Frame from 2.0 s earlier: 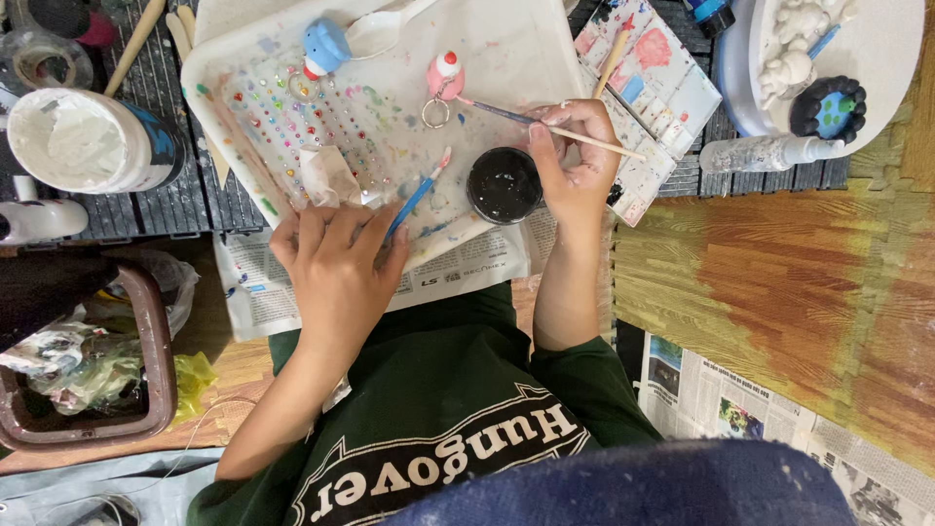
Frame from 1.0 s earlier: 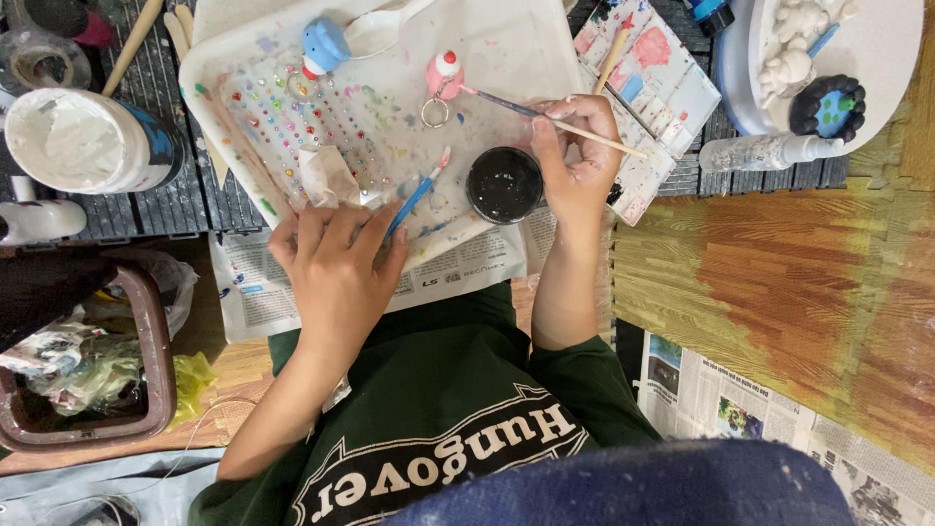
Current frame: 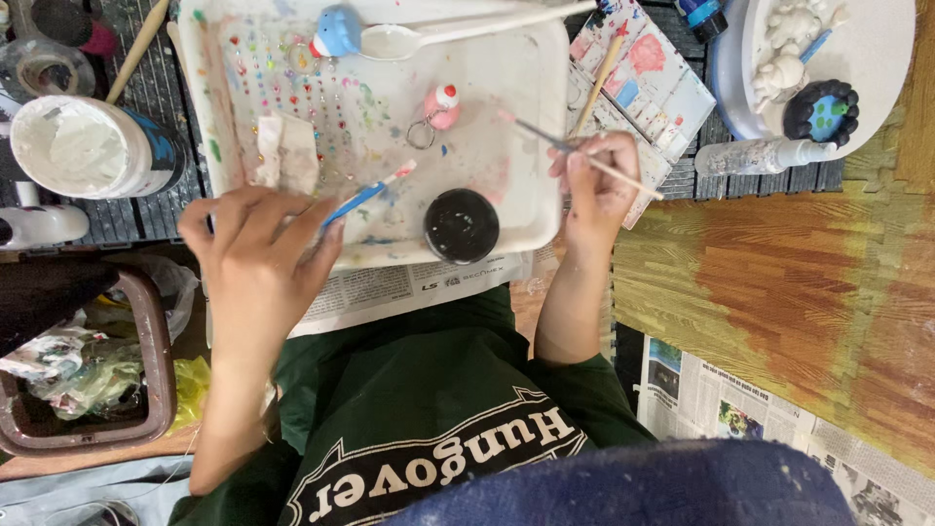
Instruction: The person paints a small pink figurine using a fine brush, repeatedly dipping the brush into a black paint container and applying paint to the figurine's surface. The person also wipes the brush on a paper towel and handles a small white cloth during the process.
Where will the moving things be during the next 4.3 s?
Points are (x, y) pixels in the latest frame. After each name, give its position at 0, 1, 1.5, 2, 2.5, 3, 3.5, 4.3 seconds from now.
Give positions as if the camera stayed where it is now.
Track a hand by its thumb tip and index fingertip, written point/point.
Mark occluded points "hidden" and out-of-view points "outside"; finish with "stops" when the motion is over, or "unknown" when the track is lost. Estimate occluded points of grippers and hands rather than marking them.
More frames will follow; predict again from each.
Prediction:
fine wooden-handled paintbrush: (581, 156) (518, 193) (518, 190) (519, 190) (523, 189) (520, 187) (537, 194) (507, 191)
blue-handled paintbrush: (351, 205) (328, 220) (328, 221) (329, 221) (329, 221) (329, 222) (328, 222) (348, 234)
round black jar lid: (462, 226) (462, 226) (462, 226) (462, 226) (462, 226) (462, 226) (462, 226) (440, 241)
paint-stained white plastic tray: (380, 124) (374, 149) stops
left hand: (338, 224)/(326, 211) (319, 239)/(308, 227) (321, 242)/(310, 228) (322, 243)/(309, 229) (322, 243)/(309, 229) (323, 243)/(310, 230) (320, 240)/(308, 230) (340, 255)/(330, 235)
right hand: (574, 145)/(582, 148) (506, 188)/(522, 184) (506, 183)/(522, 180) (506, 184)/(524, 182) (511, 183)/(528, 181) (507, 181)/(522, 179) (524, 188)/(541, 186) (444, 270)/(484, 214)

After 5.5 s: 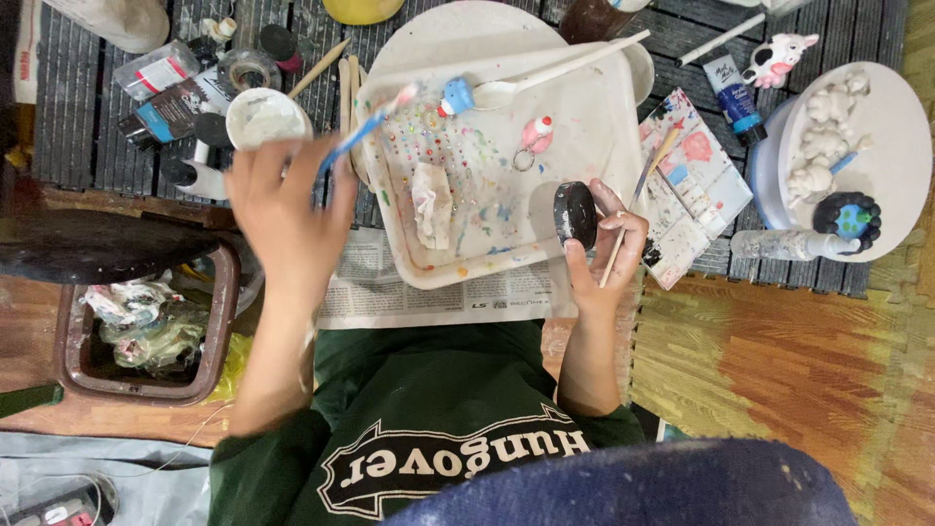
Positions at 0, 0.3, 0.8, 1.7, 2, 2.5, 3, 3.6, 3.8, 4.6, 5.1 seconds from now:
fine wooden-handled paintbrush: (625, 222) (630, 221) (626, 219) (282, 98) (307, 102) (314, 198) (322, 143) (377, 112) (360, 135) (386, 141) (413, 110)
blue-handled paintbrush: (358, 134) (415, 23) (427, 30) (432, 38) stops
round black jar lid: (574, 216) (577, 216) (573, 215) (280, 151) (302, 161) (322, 265) (303, 217) (340, 184) (340, 194) (355, 175) (384, 167)
white paint jar with blue and black label: (269, 126) (269, 126) (269, 126) (286, 164) (306, 188) (340, 283) (303, 240) (342, 219) (328, 221) (324, 192) (335, 193)
left hand: (336, 171)/(334, 147) (394, 34)/(394, 21) (411, 36)/(403, 21) (331, 179)/(248, 136) (349, 203)/(270, 149) (325, 319)/(341, 222) (342, 265)/(259, 184) (368, 236)/(292, 175) (372, 247)/(305, 168) (388, 213)/(333, 160) (392, 206)/(335, 152)
right hand: (569, 237)/(607, 220) (572, 237)/(609, 221) (569, 236)/(605, 218) (294, 205)/(251, 98) (319, 223)/(281, 126) (366, 308)/(366, 231) (309, 264)/(342, 207) (299, 204)/(343, 144) (333, 249)/(332, 166) (327, 235)/(348, 132) (336, 221)/(372, 114)

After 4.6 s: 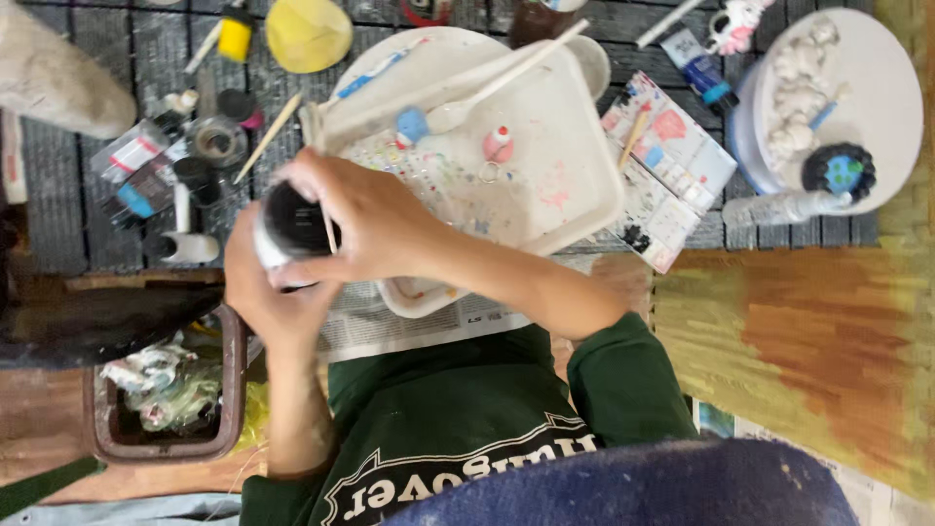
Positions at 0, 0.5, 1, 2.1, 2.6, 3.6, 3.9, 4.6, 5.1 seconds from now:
fine wooden-handled paintbrush: (321, 183) (335, 151) (752, 200) (692, 175) (686, 181) (708, 198) (709, 217) (608, 219) (525, 225)
round black jar lid: (299, 219) (321, 207) (214, 176) (198, 184) stops
white paint jar with blue and black label: (285, 238) (297, 237) (223, 186) stops
pink figurine keychain: (498, 145) (498, 145) (498, 145) (498, 145) (498, 145) (498, 145) (498, 145) (479, 152) (410, 212)
left hand: (346, 246)/(280, 208) (350, 239)/(284, 200) (276, 198)/(177, 182) (481, 278)/(490, 242) (481, 279)/(492, 242) (430, 263)/(421, 214) (448, 193)/(440, 135) (476, 175)/(475, 107) (428, 241)/(367, 186)
right hand: (282, 279)/(284, 182) (281, 266)/(295, 163) (798, 213)/(774, 176) (690, 171)/(691, 174) (677, 176)/(677, 170) (702, 186)/(705, 176) (715, 207)/(703, 202) (602, 218)/(612, 215) (519, 225)/(520, 215)

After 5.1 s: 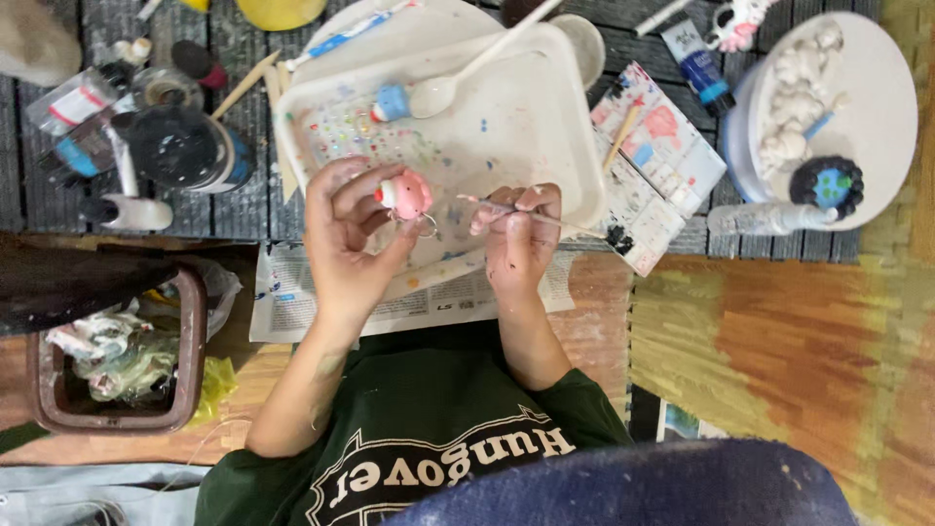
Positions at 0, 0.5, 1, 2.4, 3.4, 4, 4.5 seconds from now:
fine wooden-handled paintbrush: (526, 215) (505, 239) (503, 241) (500, 250) (506, 247) (529, 235) (530, 229)
pink figurine keychain: (406, 194) (399, 205) (404, 206) (406, 205) (407, 204) (415, 209) (361, 199)
left hand: (423, 226)/(360, 162) (411, 234)/(363, 184) (415, 236)/(364, 187) (414, 235)/(363, 191) (412, 233)/(362, 187) (409, 233)/(376, 184) (357, 221)/(313, 177)
right hand: (520, 214)/(521, 204) (486, 234)/(495, 224) (480, 236)/(492, 228) (472, 242)/(487, 231) (483, 240)/(496, 229) (521, 224)/(529, 212) (520, 218)/(524, 213)

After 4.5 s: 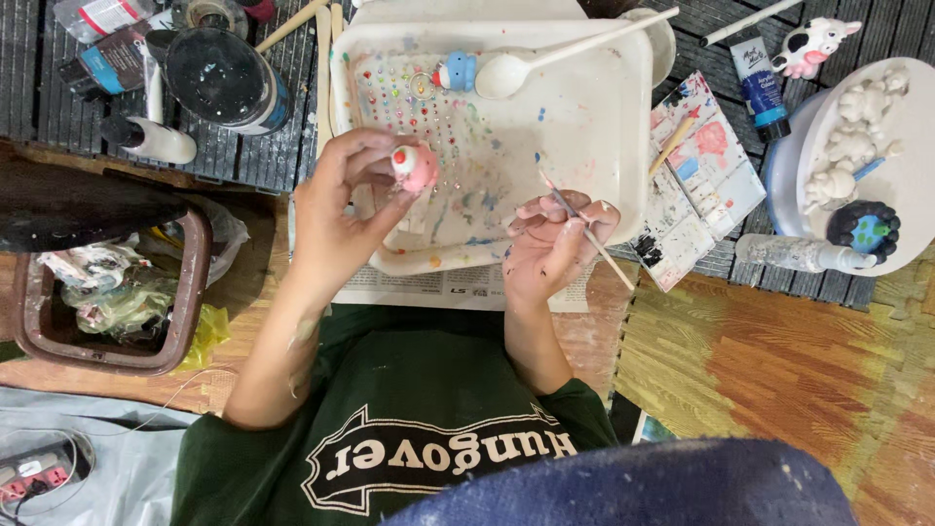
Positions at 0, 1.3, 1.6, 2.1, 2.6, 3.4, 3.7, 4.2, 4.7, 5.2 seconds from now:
fine wooden-handled paintbrush: (586, 229) (600, 232) (598, 230) (588, 220) (569, 207) (783, 158) (771, 150) (773, 149) (789, 193) (725, 200)
pink figurine keychain: (415, 168) (510, 128) (517, 118) stops
left hand: (415, 192)/(383, 137) (495, 134)/(529, 95) (463, 130)/(502, 70) (326, 194)/(322, 184) (231, 100)/(259, 89) (475, 254)/(496, 218) (473, 247)/(490, 215) (475, 248)/(494, 216) (475, 254)/(492, 222) (477, 257)/(493, 222)
right hand: (579, 217)/(582, 212) (600, 223)/(603, 214) (596, 223)/(597, 214) (584, 216)/(584, 204) (551, 202)/(561, 194) (765, 142)/(773, 140) (749, 137)/(751, 137) (751, 136)/(754, 137) (772, 169)/(761, 167) (729, 205)/(725, 197)

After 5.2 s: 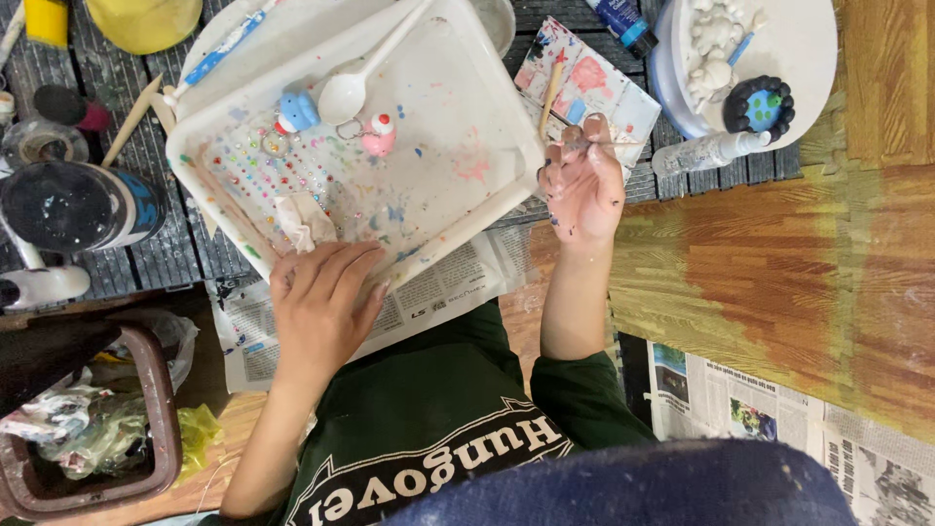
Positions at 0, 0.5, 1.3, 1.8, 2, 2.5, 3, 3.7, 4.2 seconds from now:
fine wooden-handled paintbrush: (592, 142) (657, 69) (641, 73) (667, 96) (656, 119) (472, 213) (445, 209) stops
left hand: (379, 287)/(374, 251) (382, 286)/(375, 252) (381, 284)/(374, 249) (380, 285)/(373, 250) (382, 285)/(375, 250) (397, 293)/(389, 265) stops
right hand: (596, 146)/(592, 139) (648, 63)/(651, 56) (622, 69)/(620, 64) (653, 83)/(643, 83) (644, 113)/(641, 112) (451, 198)/(466, 193) (429, 198)/(440, 192) stops

